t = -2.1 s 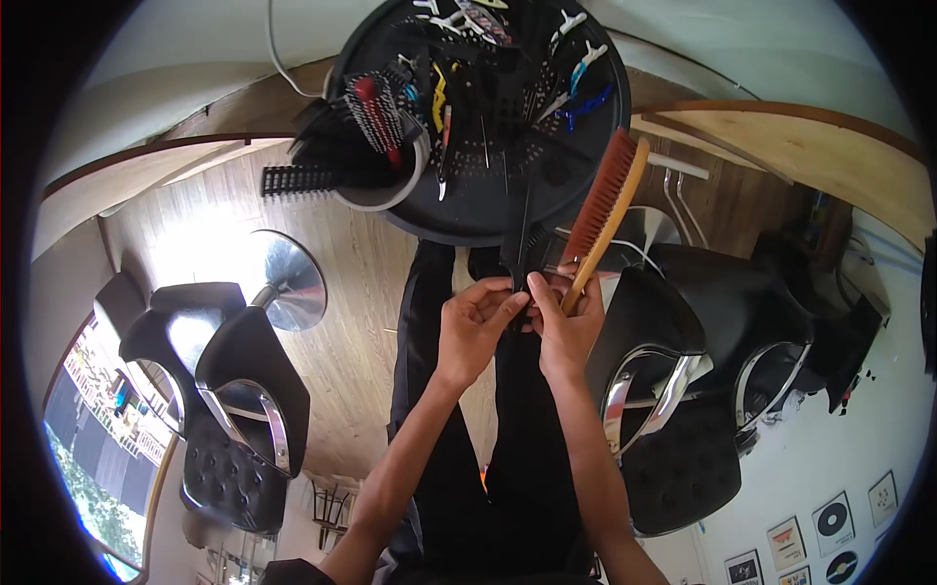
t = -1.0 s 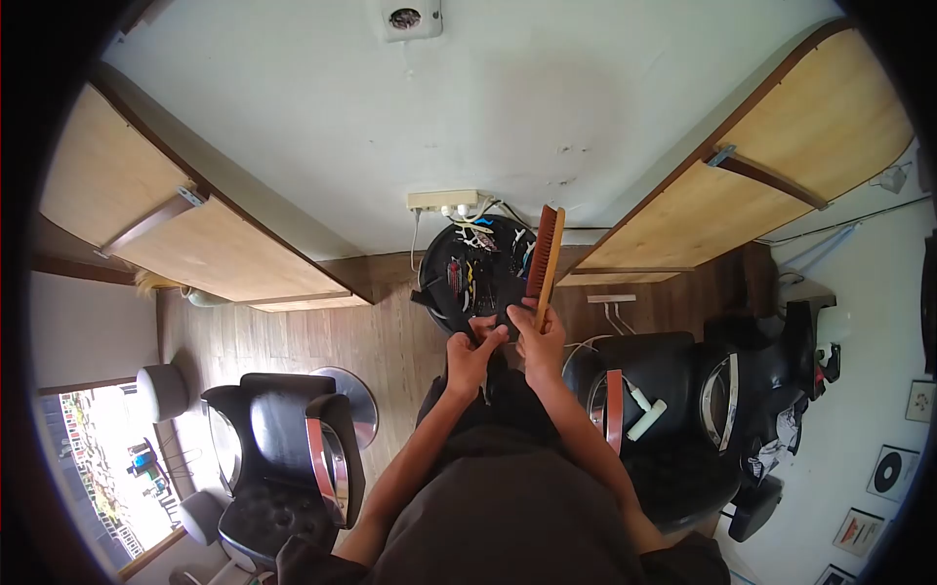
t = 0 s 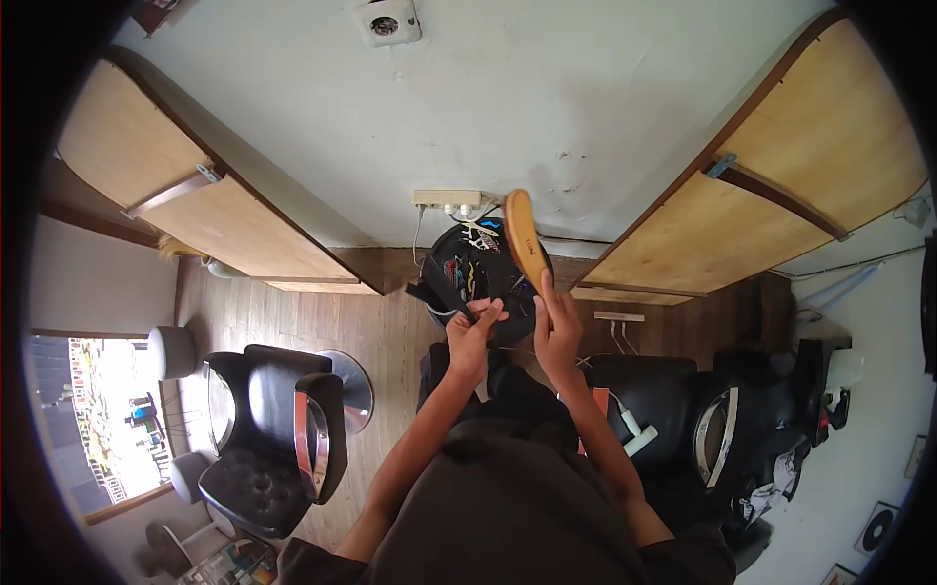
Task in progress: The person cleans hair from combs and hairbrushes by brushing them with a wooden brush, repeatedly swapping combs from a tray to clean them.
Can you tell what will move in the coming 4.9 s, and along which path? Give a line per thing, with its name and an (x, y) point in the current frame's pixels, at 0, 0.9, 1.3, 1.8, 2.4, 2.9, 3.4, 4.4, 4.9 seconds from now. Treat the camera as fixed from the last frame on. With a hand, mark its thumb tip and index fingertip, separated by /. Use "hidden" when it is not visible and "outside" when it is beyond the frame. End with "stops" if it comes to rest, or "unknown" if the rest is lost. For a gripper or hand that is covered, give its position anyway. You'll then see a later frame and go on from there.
wooden brush with red-brown bristles: (527, 246) (523, 226) (504, 232) (509, 252) (524, 267) (532, 282) (533, 284) (508, 261) (508, 282)
black comb: (452, 295) (456, 270) (434, 245) (443, 264) (460, 279) (457, 275) (442, 270) (455, 272) (431, 258)
left hand: (497, 305)/(493, 303) (498, 283)/(495, 281) (475, 263)/(474, 264) (481, 285)/(479, 284) (499, 299)/(496, 299) (496, 295)/(493, 294) (484, 290)/(481, 289) (492, 292)/(495, 293) (476, 278)/(475, 278)
right hand: (538, 302)/(546, 272) (536, 282)/(543, 251) (522, 289)/(527, 257) (530, 308)/(535, 279) (542, 324)/(547, 296) (552, 338)/(556, 313) (549, 337)/(552, 314) (530, 314)/(531, 289) (534, 332)/(536, 306)

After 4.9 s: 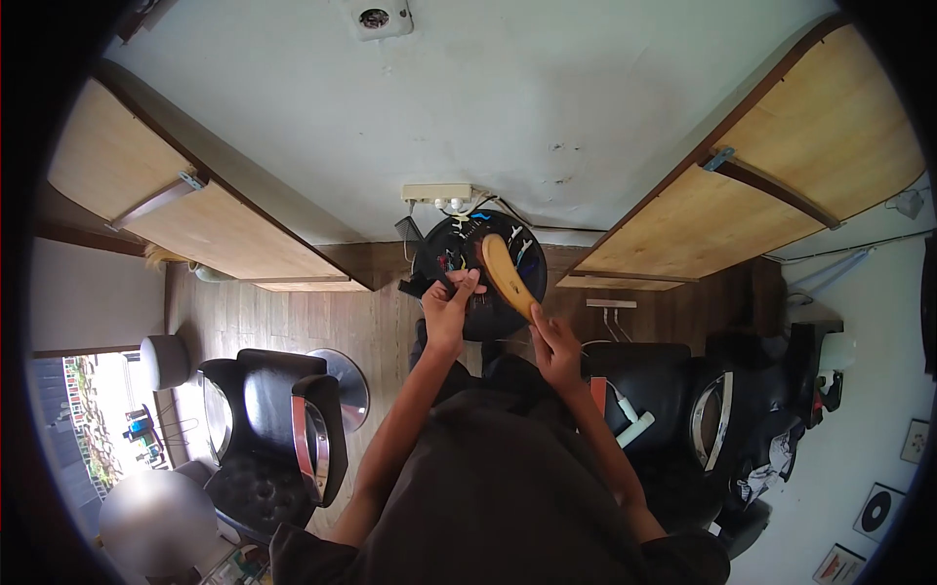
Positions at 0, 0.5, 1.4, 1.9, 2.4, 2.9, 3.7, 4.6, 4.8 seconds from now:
wooden brush with red-brown bristles: (507, 279) (524, 243) (545, 267) (542, 264) (515, 261) (498, 274) (501, 256) (488, 244) (482, 262)
black comb: (427, 257) (440, 263) (445, 249) (438, 252) (453, 259) (455, 263) (463, 272) (471, 279) (447, 272)
left hand: (474, 276)/(473, 276) (483, 286)/(481, 284) (461, 270)/(467, 277) (463, 274)/(461, 274) (478, 284)/(478, 284) (478, 285)/(477, 285) (480, 291)/(472, 304) (482, 301)/(471, 309) (471, 293)/(470, 297)
right hand: (535, 328)/(536, 303) (542, 299)/(547, 273) (561, 322)/(568, 297) (558, 319)/(564, 295) (539, 316)/(541, 291) (528, 327)/(527, 300) (527, 308)/(525, 278) (516, 296)/(512, 265) (516, 308)/(511, 279)

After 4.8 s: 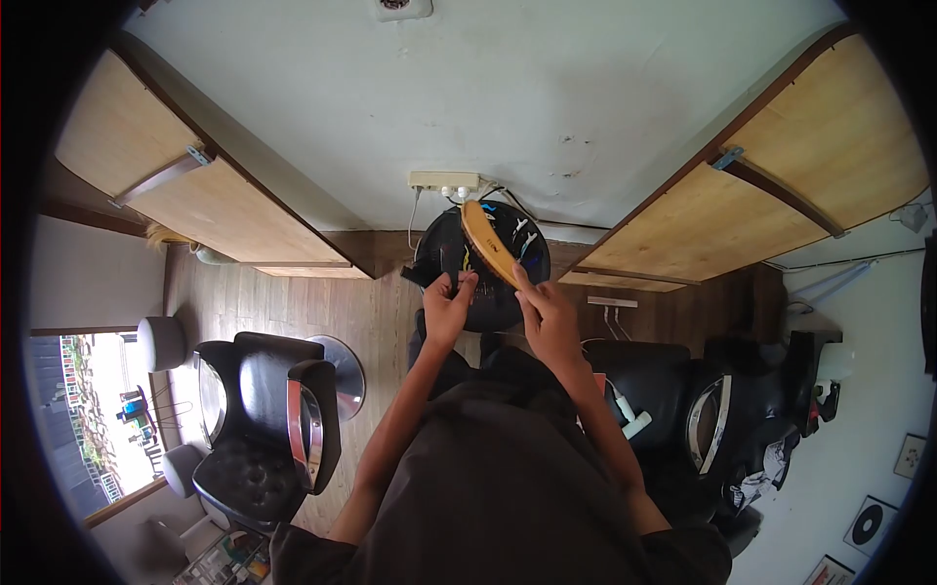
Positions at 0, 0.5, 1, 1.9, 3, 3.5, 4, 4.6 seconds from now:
wooden brush with red-brown bristles: (490, 246) (495, 231) (491, 233) (500, 243) (504, 240) (508, 234) stops
black comb: (454, 256) (468, 261) (478, 265) (457, 262) (469, 268) (461, 262) (483, 268) (482, 261)
left hand: (477, 277)/(476, 282) (485, 287)/(484, 289) (491, 293)/(489, 292) (482, 286)/(480, 289) (487, 292)/(482, 302) (482, 285)/(479, 293) (497, 295)/(492, 301) (500, 288)/(498, 290)
right hand: (522, 294)/(518, 263) (524, 286)/(520, 254) (523, 286)/(518, 254) (530, 294)/(527, 262) (525, 290)/(526, 261) (535, 285)/(536, 254) stops

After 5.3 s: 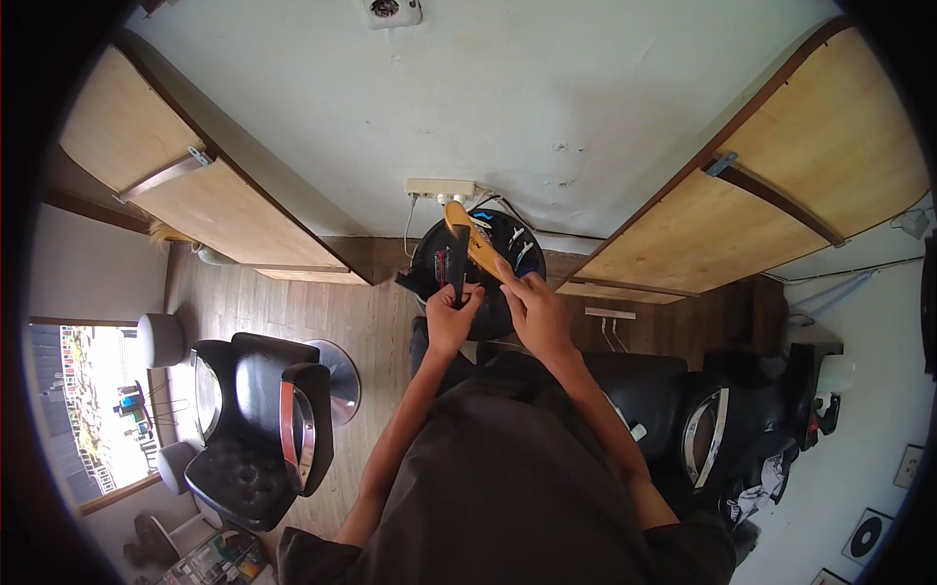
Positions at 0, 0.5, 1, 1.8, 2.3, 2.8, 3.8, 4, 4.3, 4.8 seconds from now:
wooden brush with red-brown bristles: (476, 243) (481, 234) (488, 224) (493, 222) (479, 228) (473, 232) (471, 222) (471, 236) (479, 223) (465, 239)
black comb: (460, 263) (446, 258) (455, 261) (454, 260) (451, 259) (447, 258) (447, 264) (438, 256) (454, 268) (447, 264)
right hand: (506, 291)/(501, 259) (512, 283)/(509, 250) (515, 280)/(512, 247) (524, 275)/(517, 244) (508, 280)/(503, 247) (506, 280)/(500, 248) (498, 272)/(495, 239) (504, 284)/(499, 251) (506, 272)/(503, 239) (497, 286)/(491, 256)

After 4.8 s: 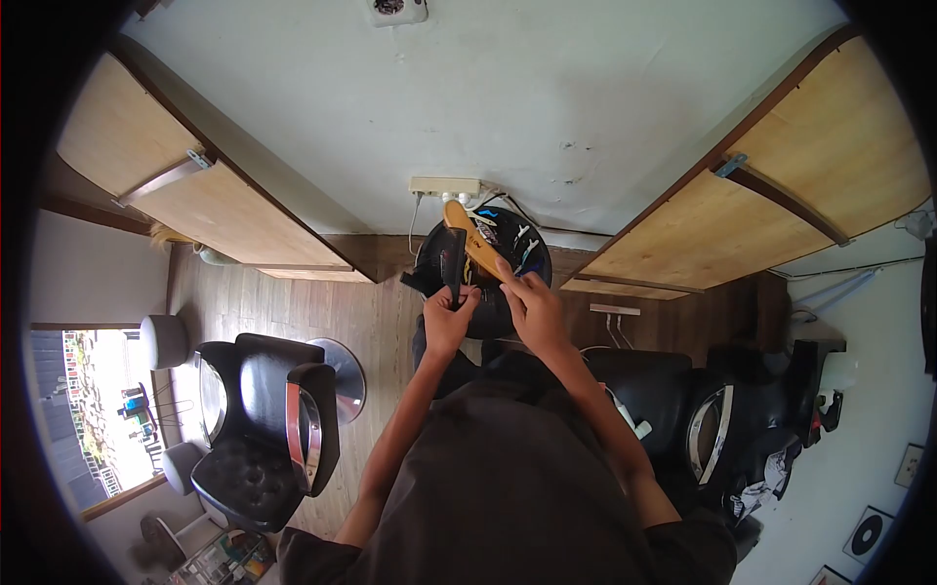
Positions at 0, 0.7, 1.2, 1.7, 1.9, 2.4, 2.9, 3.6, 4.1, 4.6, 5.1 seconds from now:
wooden brush with red-brown bristles: (474, 241) (522, 215) (538, 210) (546, 212) (544, 214) (515, 248) (462, 257) (435, 254) (455, 266) (506, 246) (481, 265)
black comb: (455, 266) (440, 274) (436, 279) (439, 280) (441, 282) (447, 308) (370, 333) (368, 324) (432, 276) (486, 274) (480, 284)
left hand: (476, 290)/(474, 293) (470, 297)/(470, 305) (470, 307)/(464, 317) (473, 308)/(469, 317) (473, 309)/(469, 320) (450, 333)/(452, 337) (372, 350)/(380, 351) (369, 345)/(379, 344) (422, 297)/(439, 303) (488, 305)/(500, 310) (478, 298)/(491, 303)
right hand: (506, 289)/(501, 259) (514, 271)/(509, 250) (519, 270)/(505, 260) (516, 276)/(508, 263) (517, 273)/(511, 265) (499, 306)/(506, 301) (461, 287)/(471, 284) (443, 280)/(451, 283) (475, 311)/(484, 278) (531, 296)/(532, 266) (514, 316)/(514, 286)

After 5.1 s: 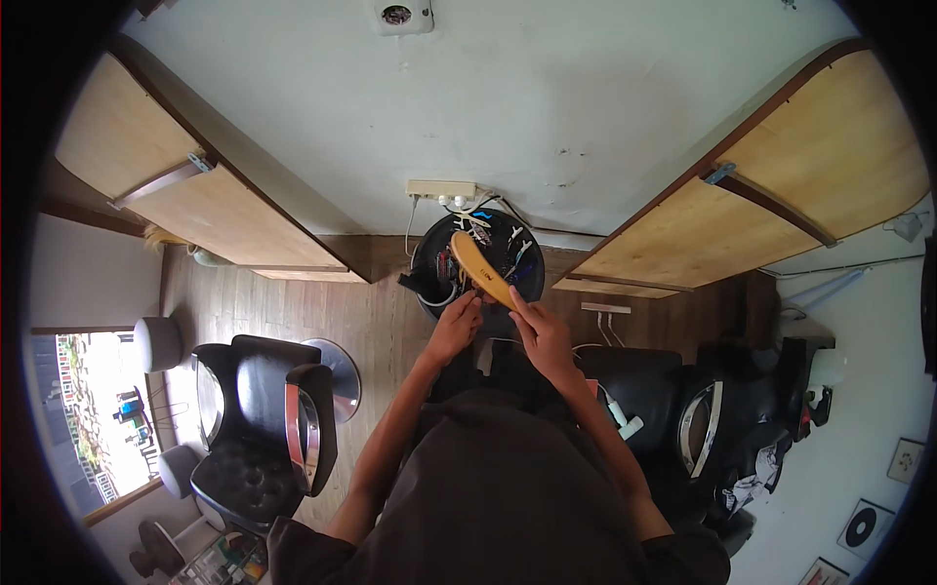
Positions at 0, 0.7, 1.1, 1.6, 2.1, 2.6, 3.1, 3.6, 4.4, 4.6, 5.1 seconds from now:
wooden brush with red-brown bristles: (482, 269) (491, 228) (460, 257) (492, 221) (483, 234) (469, 257) (492, 226) (471, 262) (476, 245) (491, 230) (457, 253)
black comb: (480, 287) (476, 264) (475, 245) (476, 260) (478, 270) (472, 279) (476, 274) (469, 284) (472, 288) (476, 284) (458, 283)
left hand: (478, 299)/(491, 304) (467, 290)/(481, 293) (466, 280)/(478, 285) (469, 289)/(483, 287) (475, 298)/(488, 297) (469, 290)/(483, 284) (469, 303)/(485, 299) (465, 302)/(478, 297) (465, 314)/(480, 309) (467, 318)/(483, 313) (456, 300)/(461, 302)
right hand: (513, 317)/(513, 288) (509, 280)/(513, 250) (491, 304)/(490, 273) (508, 275)/(512, 241) (502, 293)/(502, 256) (499, 317)/(495, 280) (509, 290)/(511, 254) (493, 323)/(492, 288) (500, 308)/(495, 274) (508, 292)/(506, 257) (490, 311)/(481, 279)

